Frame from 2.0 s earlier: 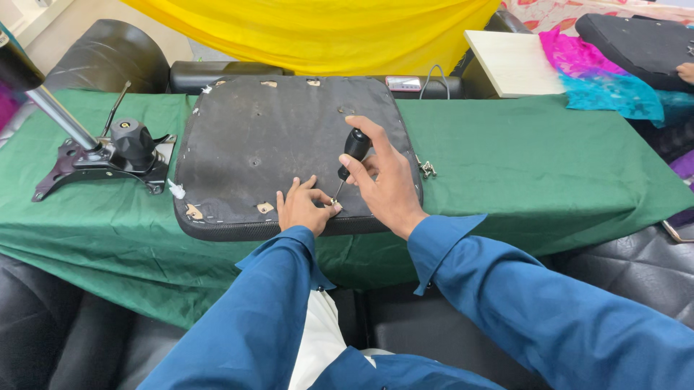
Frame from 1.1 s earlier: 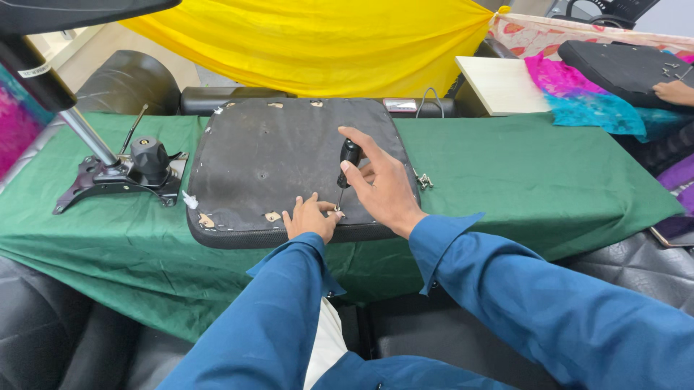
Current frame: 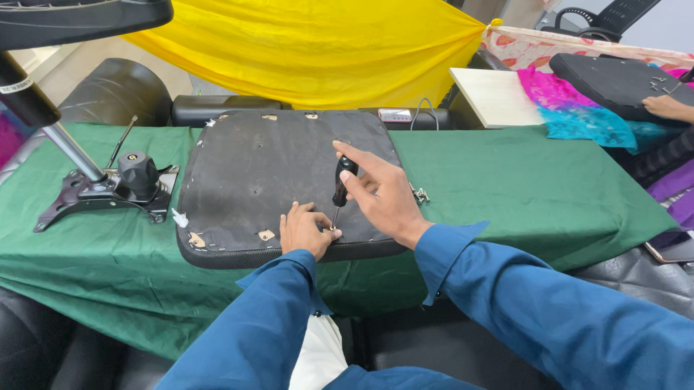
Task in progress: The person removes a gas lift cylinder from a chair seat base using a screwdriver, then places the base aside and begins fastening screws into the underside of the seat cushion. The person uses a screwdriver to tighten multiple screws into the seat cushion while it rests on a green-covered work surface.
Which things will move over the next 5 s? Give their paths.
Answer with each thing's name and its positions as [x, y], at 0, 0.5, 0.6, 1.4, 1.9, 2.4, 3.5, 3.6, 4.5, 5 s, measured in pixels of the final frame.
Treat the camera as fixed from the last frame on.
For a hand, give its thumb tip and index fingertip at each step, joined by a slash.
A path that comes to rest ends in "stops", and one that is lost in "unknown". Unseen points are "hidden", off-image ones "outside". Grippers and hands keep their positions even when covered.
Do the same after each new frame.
small metal screw: [333, 227] [338, 228] [338, 227] [338, 228] [337, 231] [336, 207] stops
left hand: [339, 235]/[331, 228] [343, 236]/[335, 229] [342, 236]/[335, 229] [342, 236]/[336, 231] [340, 239]/[333, 233] [338, 241]/[329, 217] [339, 241]/[318, 200] stops
right hand: [342, 180]/[335, 144] [336, 170]/[330, 144] [340, 168]/[331, 141] [334, 169]/[329, 145] [341, 173]/[342, 145] [348, 172]/[345, 149] stops

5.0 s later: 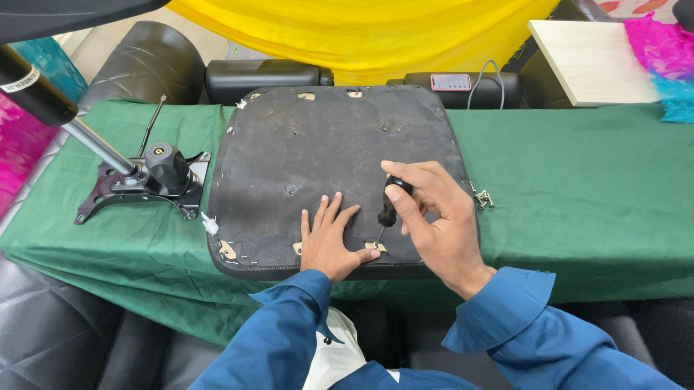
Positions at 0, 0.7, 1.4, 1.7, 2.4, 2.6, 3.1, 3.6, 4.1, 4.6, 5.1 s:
right hand: [391, 196]/[386, 167] [389, 192]/[385, 169] [391, 187]/[392, 160] [408, 183]/[398, 149] [408, 186]/[395, 157] [389, 186]/[385, 165] [407, 183]/[392, 155] [408, 180]/[390, 149] [412, 177]/[392, 154] [385, 185]/[379, 162] [388, 183]/[385, 156]

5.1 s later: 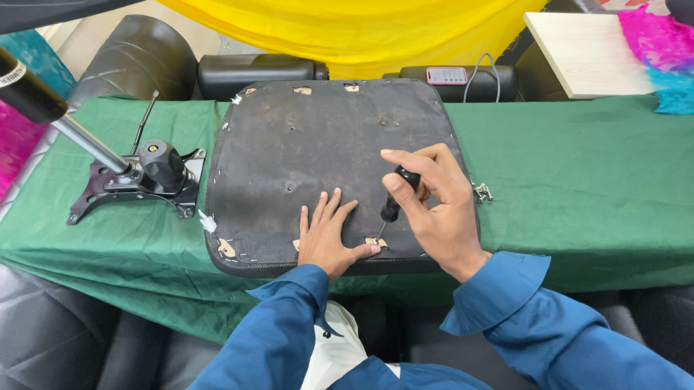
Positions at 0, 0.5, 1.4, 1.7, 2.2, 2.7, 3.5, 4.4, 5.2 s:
right hand: [388, 178]/[386, 151] [388, 184]/[386, 162] [409, 188]/[394, 157] [387, 185]/[386, 163] [390, 183]/[386, 161] [402, 183]/[390, 154] [385, 185]/[385, 161] [404, 182]/[392, 150] [386, 185]/[386, 163]

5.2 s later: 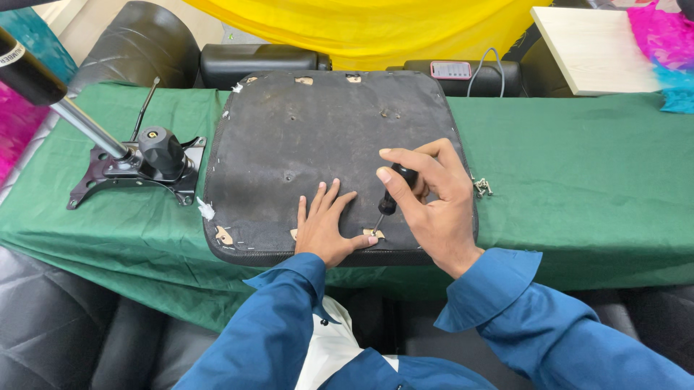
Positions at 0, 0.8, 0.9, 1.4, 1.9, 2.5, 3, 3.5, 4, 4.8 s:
right hand: [384, 174]/[385, 152] [384, 172]/[385, 151] [393, 166]/[388, 141] [390, 171]/[391, 152] [394, 172]/[390, 144] [409, 173]/[395, 135] [398, 171]/[386, 148] [403, 171]/[389, 144] [414, 166]/[397, 139] [412, 172]/[396, 138]

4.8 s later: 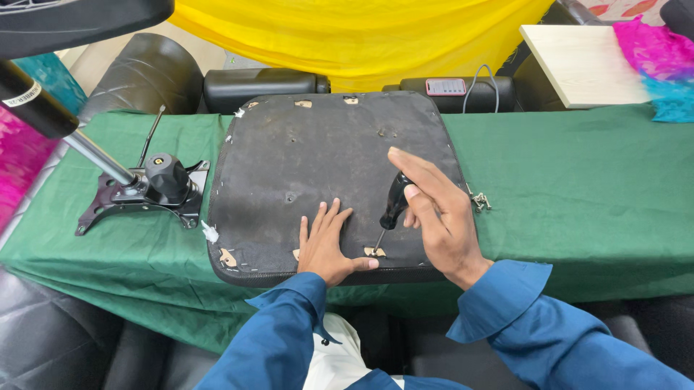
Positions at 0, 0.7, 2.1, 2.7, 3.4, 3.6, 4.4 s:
right hand: [410, 191]/[393, 159] [411, 193]/[396, 153] [409, 190]/[393, 158] [413, 193]/[392, 164] [408, 193]/[392, 163] [393, 197]/[385, 175] [389, 196]/[386, 175]

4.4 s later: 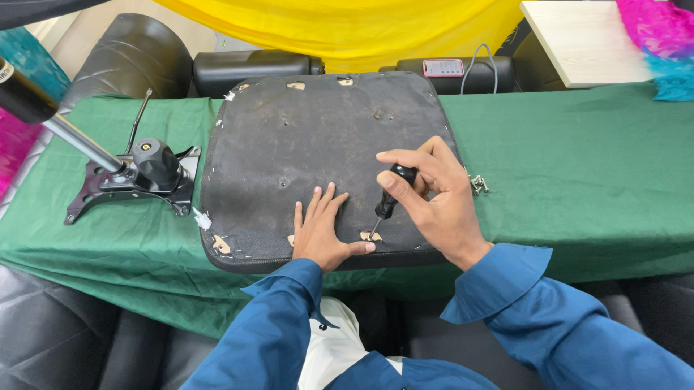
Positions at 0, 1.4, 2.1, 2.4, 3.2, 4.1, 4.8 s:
right hand: [385, 178]/[382, 155] [382, 172]/[374, 153] [398, 170]/[383, 147] [393, 176]/[383, 150] [384, 178]/[379, 159] [404, 175]/[385, 148] [404, 170]/[386, 141]

